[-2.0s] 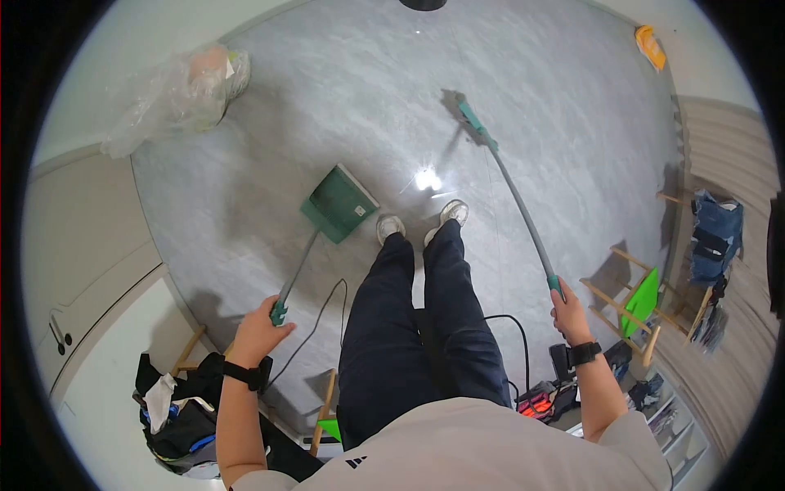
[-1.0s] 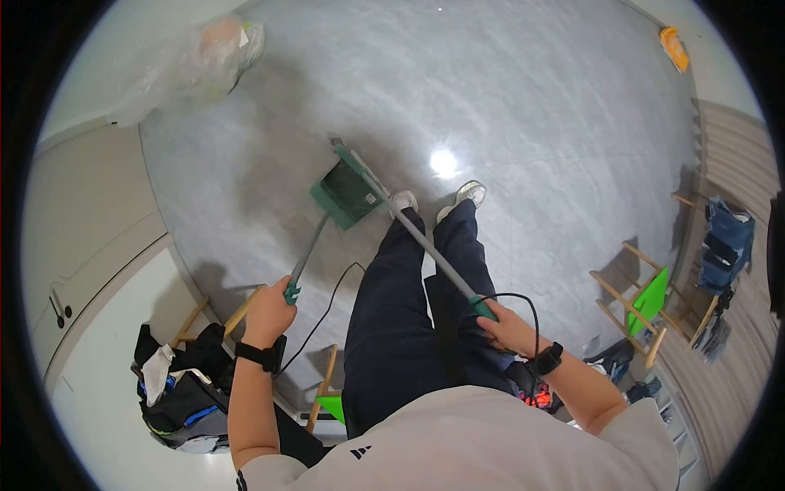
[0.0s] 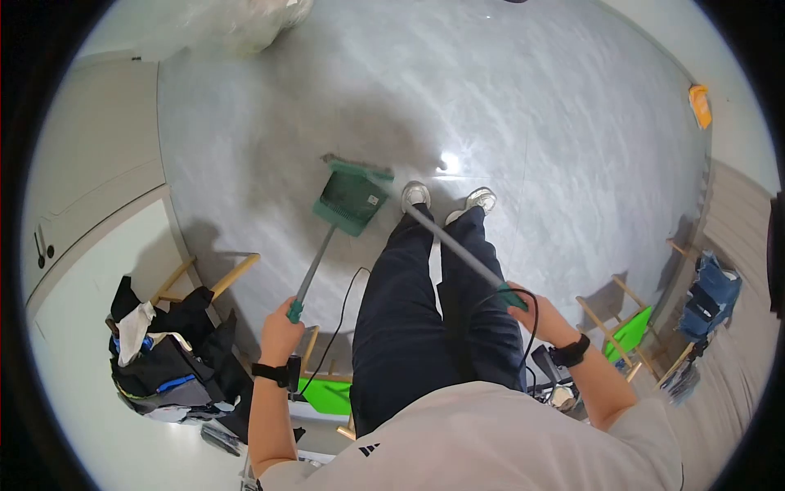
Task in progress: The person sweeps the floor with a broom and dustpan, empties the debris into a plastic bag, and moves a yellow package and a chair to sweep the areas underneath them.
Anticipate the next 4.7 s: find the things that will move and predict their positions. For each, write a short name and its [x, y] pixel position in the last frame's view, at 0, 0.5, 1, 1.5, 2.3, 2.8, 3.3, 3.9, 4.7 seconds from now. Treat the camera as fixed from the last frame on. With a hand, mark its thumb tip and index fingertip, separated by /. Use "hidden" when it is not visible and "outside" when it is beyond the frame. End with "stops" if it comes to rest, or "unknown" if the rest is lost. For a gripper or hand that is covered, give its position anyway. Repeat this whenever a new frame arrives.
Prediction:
green broom with grey handle: [359, 171] [351, 52] [319, 240] [333, 179] [370, 322] [385, 226] [385, 338] [602, 193] [614, 189]
green long-handled dustpan: [351, 201] [333, 255] [341, 275] [359, 297] [384, 327] [389, 347] [390, 343] [458, 272] [589, 198]
left hand: [296, 323]/[294, 300] [327, 382]/[320, 363] [343, 384]/[333, 373] [362, 405]/[352, 392] [382, 411]/[374, 398] [391, 424]/[385, 412] [386, 421]/[378, 407] [407, 378]/[400, 357] [549, 263]/[548, 240]
right hand: [508, 310]/[507, 284] [470, 158]/[466, 129] [473, 294]/[463, 268] [527, 242]/[515, 215] [527, 357]/[519, 337] [509, 301]/[505, 279] [518, 375]/[513, 356] [605, 319]/[612, 307] [624, 319]/[620, 303]

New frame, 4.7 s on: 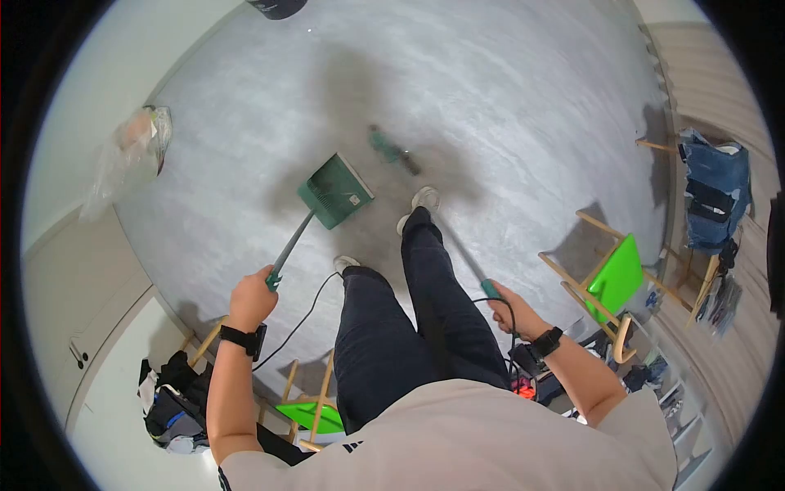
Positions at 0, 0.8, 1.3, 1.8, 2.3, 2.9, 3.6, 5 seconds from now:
green broom with grey handle: [392, 151] [544, 47] [552, 20] outside outside outside outside outside
green long-handled dustpan: [335, 191] [363, 119] [388, 41] [386, 22] outside outside outside outside
left hand: [270, 290]/[273, 269] [258, 223]/[260, 197] [267, 104]/[276, 89] [273, 78]/[283, 66] outside outside outside outside
right hand: [494, 303]/[493, 280] [603, 181]/[607, 165] [575, 120]/[582, 112] [558, 91]/[546, 90] [625, 48]/[625, 40] [594, 57]/[588, 46] outside outside

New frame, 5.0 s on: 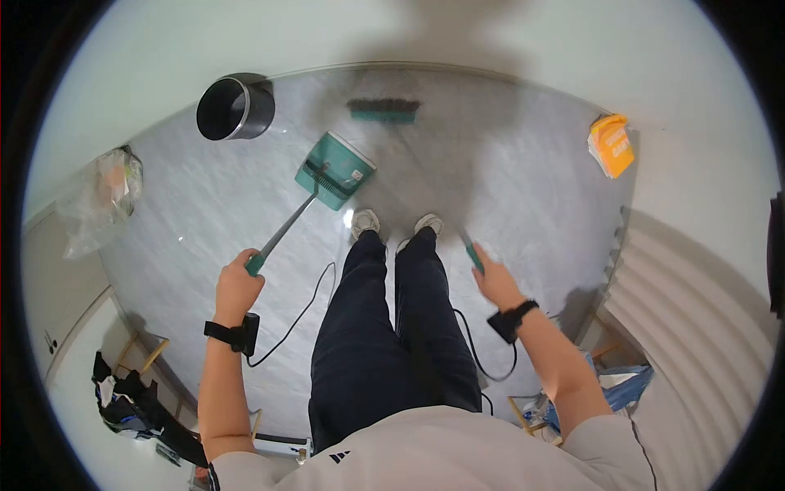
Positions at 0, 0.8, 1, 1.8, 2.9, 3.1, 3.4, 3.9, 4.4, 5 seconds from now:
green broom with grey handle: [384, 113] [304, 88] [309, 141] [317, 170] [587, 161] [581, 159] [634, 153] [639, 129] [604, 226] [668, 227]
green long-handled dustpan: [335, 171] [329, 173] [323, 182] [307, 203] [393, 146] [417, 140] [455, 132] [486, 137] [503, 144] [554, 125]
left hand: [255, 276]/[256, 254] [254, 295]/[252, 273] [253, 295]/[251, 274] [236, 317]/[234, 298] [364, 247]/[368, 213] [432, 230]/[432, 196] [534, 209]/[529, 179] [594, 208]/[589, 184] [640, 200]/[633, 181] [675, 160]/[668, 149]
right hand: [474, 270]/[476, 242] [389, 213]/[390, 186] [425, 268]/[424, 240] [429, 314]/[430, 283] [551, 264]/[559, 257] [549, 290]/[552, 288] [601, 282]/[597, 288] [618, 215]/[613, 222] [570, 343]/[563, 350] [629, 296]/[621, 297]

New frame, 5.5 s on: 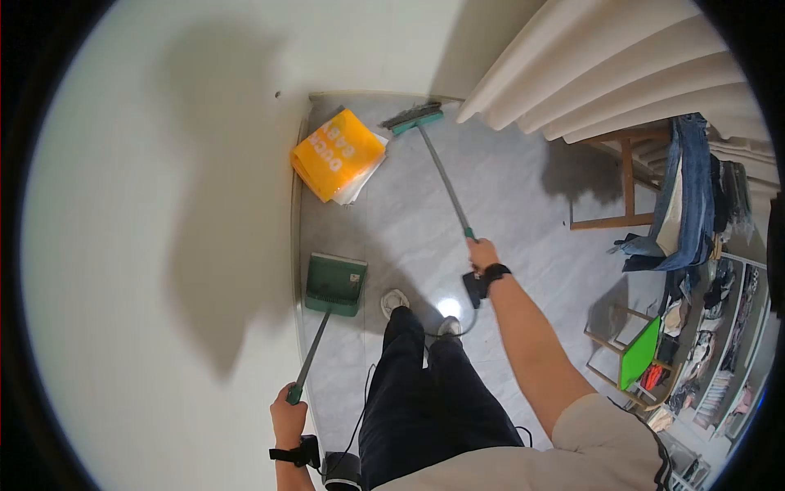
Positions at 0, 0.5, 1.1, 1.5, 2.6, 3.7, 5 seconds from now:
green broom with grey handle: [415, 120] [504, 220] [438, 151] [474, 157] [498, 172] [322, 96] [406, 156]
yellow printed package with white bag: [337, 156] [337, 156] [337, 156] [337, 156] [370, 178] [293, 199] [279, 196]
left hand: [298, 405]/[293, 385] [295, 421]/[263, 399] [302, 235]/[277, 202] [329, 150]/[317, 136] [345, 160]/[342, 160] [266, 197]/[264, 197] [264, 187]/[262, 188]
right hand: [468, 239]/[472, 252] [562, 366]/[561, 371] [578, 306]/[583, 305] [592, 301]/[602, 289] [587, 334]/[592, 331] [458, 144]/[475, 155] [526, 282]/[539, 294]

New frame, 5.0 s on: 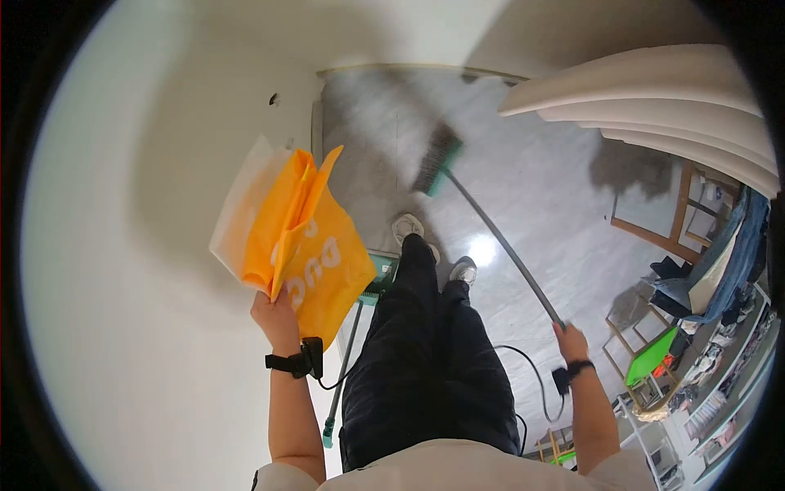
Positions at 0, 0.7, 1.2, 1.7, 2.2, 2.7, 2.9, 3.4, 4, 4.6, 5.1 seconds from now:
green broom with grey handle: [438, 162] [356, 113] [506, 132] [561, 185] [566, 143] [563, 242] [569, 157] [573, 182] [573, 174] [589, 207] [556, 305]
yellow printed package with white bag: [298, 245] [302, 246] [304, 242] [310, 238] [307, 220] [309, 215] [305, 203] [399, 181] [362, 129] stops
left hand: [280, 283]/[278, 278] [285, 285]/[281, 280] [283, 281]/[280, 275] [295, 271]/[291, 266] [308, 249]/[305, 248] [302, 228]/[297, 231] [300, 209]/[292, 214] [364, 156]/[358, 156] [351, 189]/[347, 195] [347, 402]/[310, 393] [347, 451]/[317, 454]
right hand: [555, 324]/[565, 333] [508, 252]/[522, 260] [585, 304]/[587, 317] [576, 366]/[567, 384] [593, 295]/[586, 318] [557, 407]/[544, 423] [573, 323]/[561, 342] [603, 341]/[592, 361] [615, 313]/[605, 337] [615, 331]/[605, 349] [601, 407]/[595, 422]

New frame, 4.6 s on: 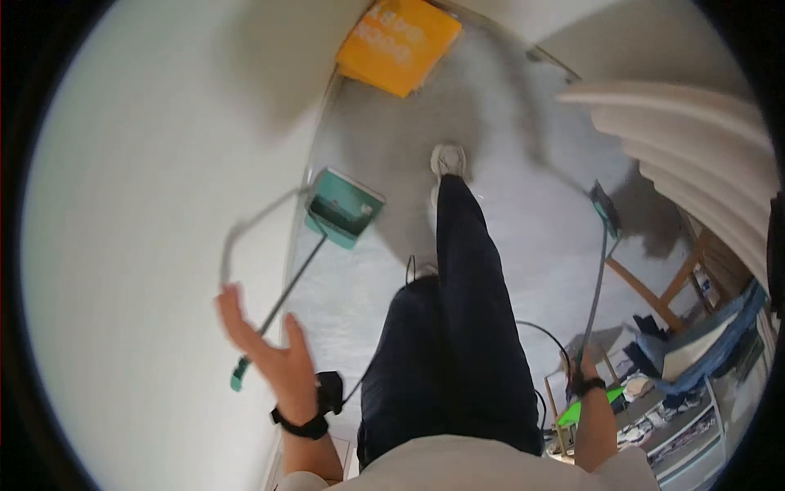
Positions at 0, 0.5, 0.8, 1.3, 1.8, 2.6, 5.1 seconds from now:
green broom with grey handle: [605, 210] [543, 293] [583, 262] [636, 273] [657, 277] [674, 252] [630, 237]
green long-handled dustpan: [343, 207] [343, 207] [343, 207] [352, 212] [358, 209] [376, 233] [354, 218]
left hand: [281, 322]/[230, 291] [260, 393]/[223, 387] [252, 360]/[221, 358] [252, 359]/[241, 359] [229, 349]/[209, 340] [315, 319]/[296, 306] [261, 414]/[249, 398]
right hand: [589, 345]/[574, 359] [553, 420]/[541, 434] [552, 422]/[548, 427] [596, 361]/[592, 369] [645, 288]/[643, 289] [668, 271]/[670, 272] [632, 395]/[641, 378]

